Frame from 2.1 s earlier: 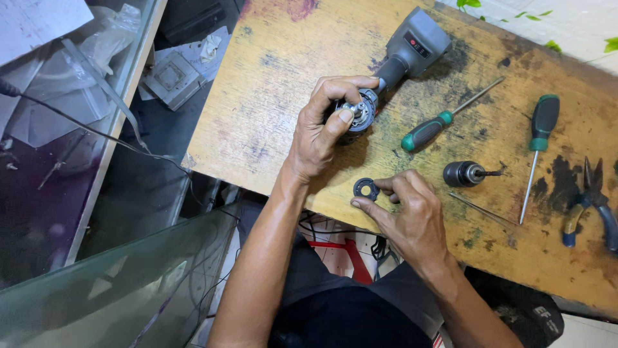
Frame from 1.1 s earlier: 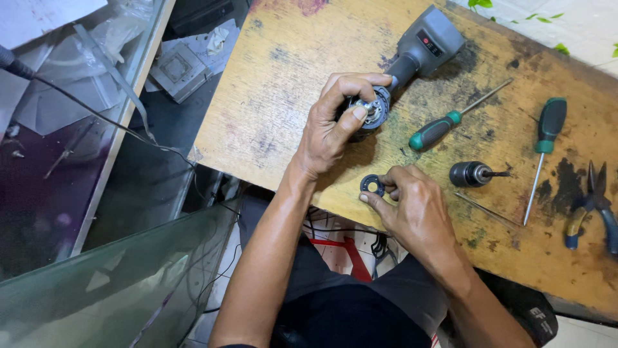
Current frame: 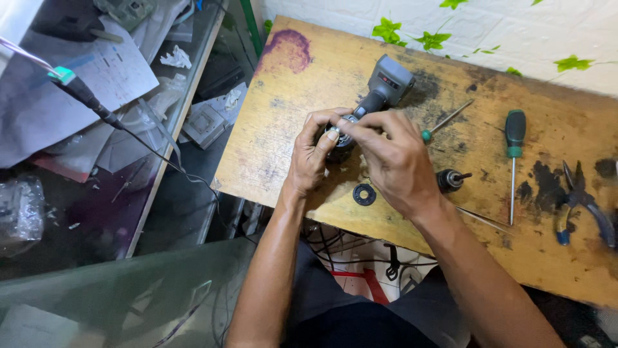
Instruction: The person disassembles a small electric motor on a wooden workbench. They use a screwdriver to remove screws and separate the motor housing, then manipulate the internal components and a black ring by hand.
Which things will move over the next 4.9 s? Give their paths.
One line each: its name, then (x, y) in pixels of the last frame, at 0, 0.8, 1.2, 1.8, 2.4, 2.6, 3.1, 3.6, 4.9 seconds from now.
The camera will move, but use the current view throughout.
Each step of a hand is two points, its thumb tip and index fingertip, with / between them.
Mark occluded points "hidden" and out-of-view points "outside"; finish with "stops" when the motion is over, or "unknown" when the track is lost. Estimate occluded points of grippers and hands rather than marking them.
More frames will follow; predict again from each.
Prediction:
grey cordless drill body: (374, 101) (386, 93) (387, 85) stops
black plastic ring: (364, 194) (364, 194) (364, 194) (364, 194) (364, 194) (378, 192) (379, 191) (422, 146) (397, 105)
left hand: (336, 132)/(344, 126) (363, 80)/(381, 81) (367, 87)/(385, 92) (385, 91)/(388, 95) (390, 92)/(387, 99) (389, 90)/(386, 98) (388, 90)/(387, 98) (419, 118)/(411, 102) (397, 99)/(403, 89)
right hand: (359, 138)/(344, 131) (366, 143)/(366, 145) (376, 146)/(361, 144) (372, 201)/(373, 180) (388, 192)/(379, 177) (383, 185)/(379, 176) (388, 199)/(379, 178) (404, 146)/(420, 141) (445, 113)/(456, 133)

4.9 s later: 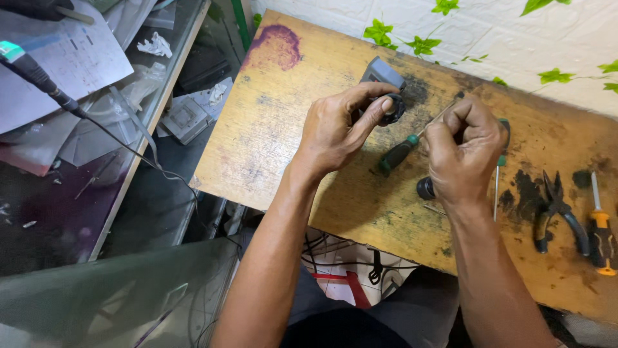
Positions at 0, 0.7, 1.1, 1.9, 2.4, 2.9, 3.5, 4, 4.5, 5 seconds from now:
black plastic ring: (390, 107) (387, 108) (385, 110) (376, 112) (378, 112) (380, 115) (375, 119) (368, 118) (367, 121) (374, 117)
left hand: (388, 102)/(395, 92) (387, 105)/(392, 96) (388, 105)/(393, 96) (386, 104)/(392, 94) (385, 105)/(391, 97) (387, 109)/(392, 103) (393, 117)/(392, 111) (390, 115)/(388, 111) (390, 117)/(388, 116) (389, 111)/(393, 108)
right hand: (435, 119)/(446, 139) (414, 114)/(425, 110) (419, 112)/(424, 100) (408, 115)/(414, 111) (405, 116)/(411, 111) (406, 115)/(411, 110) (401, 120)/(402, 108) (401, 115)/(404, 105) (398, 115)/(400, 109) (409, 119)/(404, 107)

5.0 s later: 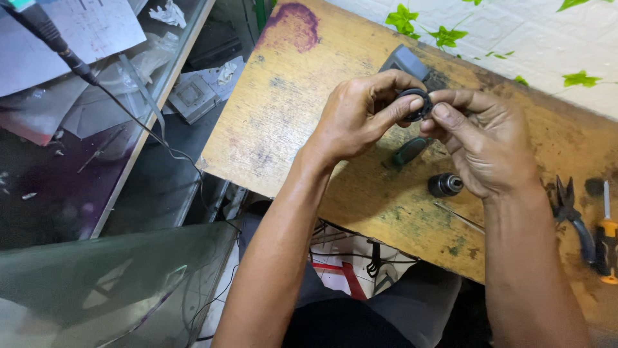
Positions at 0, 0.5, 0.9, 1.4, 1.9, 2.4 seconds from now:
right hand: (436, 112)/(432, 99) (427, 113)/(434, 100) (421, 116)/(431, 103) (419, 111)/(427, 103) (417, 113)/(428, 99) (420, 106)/(425, 94)

